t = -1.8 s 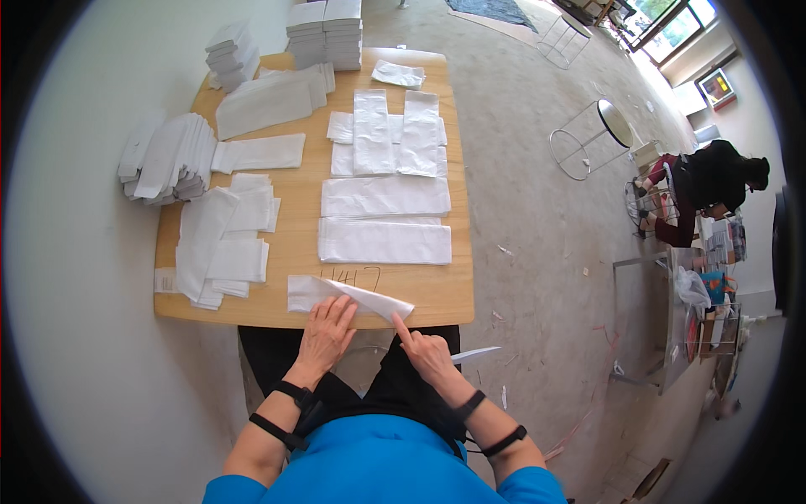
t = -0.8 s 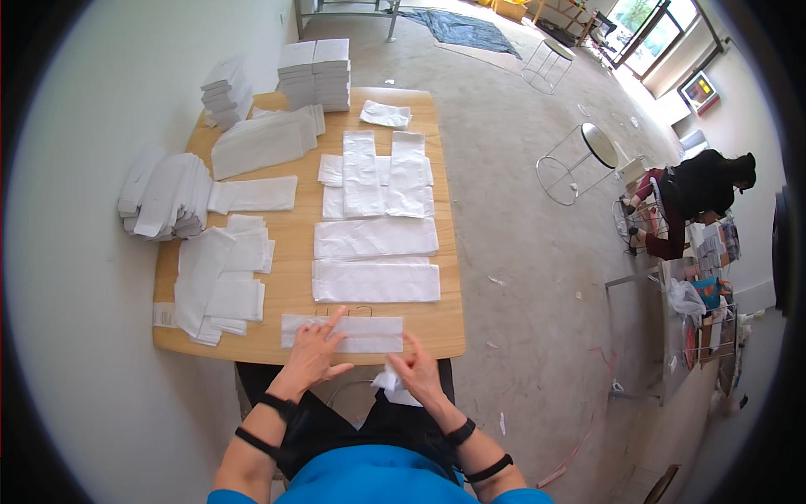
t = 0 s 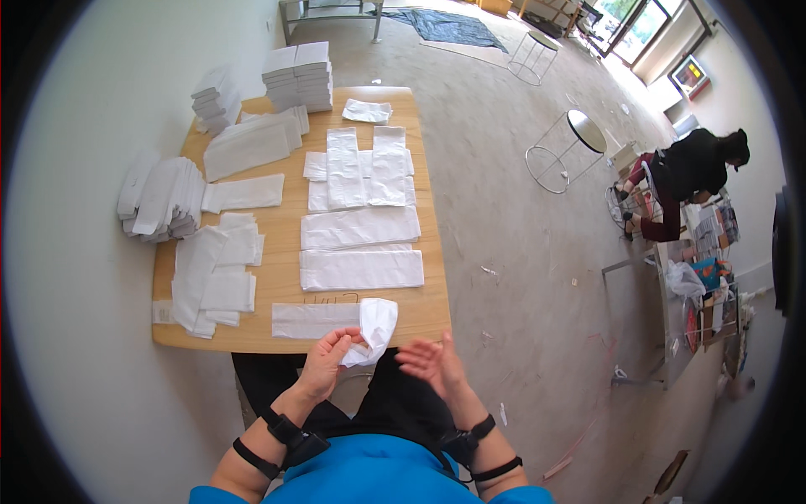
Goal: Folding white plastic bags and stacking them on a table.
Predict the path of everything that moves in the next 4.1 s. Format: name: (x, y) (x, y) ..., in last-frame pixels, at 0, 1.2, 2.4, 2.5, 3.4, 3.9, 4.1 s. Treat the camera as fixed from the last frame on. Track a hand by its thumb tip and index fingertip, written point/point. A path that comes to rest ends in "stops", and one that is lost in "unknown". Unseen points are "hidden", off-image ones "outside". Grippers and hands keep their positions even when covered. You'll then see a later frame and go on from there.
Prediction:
flat white plastic bag: (321, 320) (321, 320) (321, 320) (321, 320) (321, 320) (284, 311) (285, 312)
creased white plastic bag: (374, 329) (373, 321) (375, 322) (376, 322) (391, 319) stops
left hand: (348, 337)/(360, 333) (320, 322)/(310, 302) (333, 361)/(314, 316) (334, 360)/(314, 316) (335, 365)/(324, 321) (274, 333)/(261, 332) (277, 329)/(269, 335)
right hand: (446, 330)/(419, 333) (431, 316)/(432, 313) (440, 318)/(440, 311) (441, 318)/(441, 311) (366, 329)/(366, 316) (341, 326)/(341, 316) (342, 325)/(342, 316)

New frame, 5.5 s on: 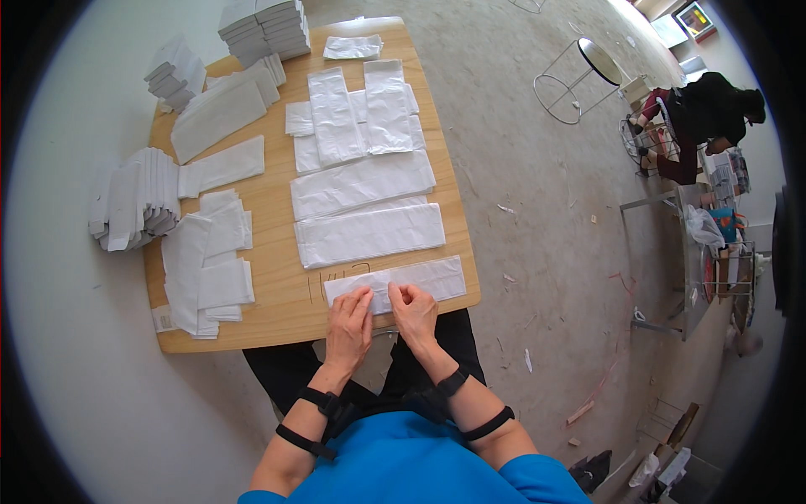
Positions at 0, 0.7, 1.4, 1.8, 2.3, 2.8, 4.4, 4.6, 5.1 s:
flat white plastic bag: (355, 294) (358, 292) (367, 296) (362, 296) (362, 296) (362, 296) (357, 293) (341, 294) (313, 305)
left hand: (368, 315)/(370, 293) (377, 313)/(381, 293) (345, 306)/(346, 288) (313, 300)/(331, 312) (317, 282)/(339, 284) (317, 282)/(339, 282) (321, 289)/(337, 290) (326, 304)/(327, 298) (272, 309)/(274, 307)
right hand: (392, 287)/(395, 293) (397, 291)/(401, 296) (398, 279)/(398, 273) (394, 282)/(399, 271) (355, 300)/(354, 282) (394, 274)/(385, 266) (368, 309)/(374, 309) (333, 322)/(338, 318) (357, 310)/(357, 301)

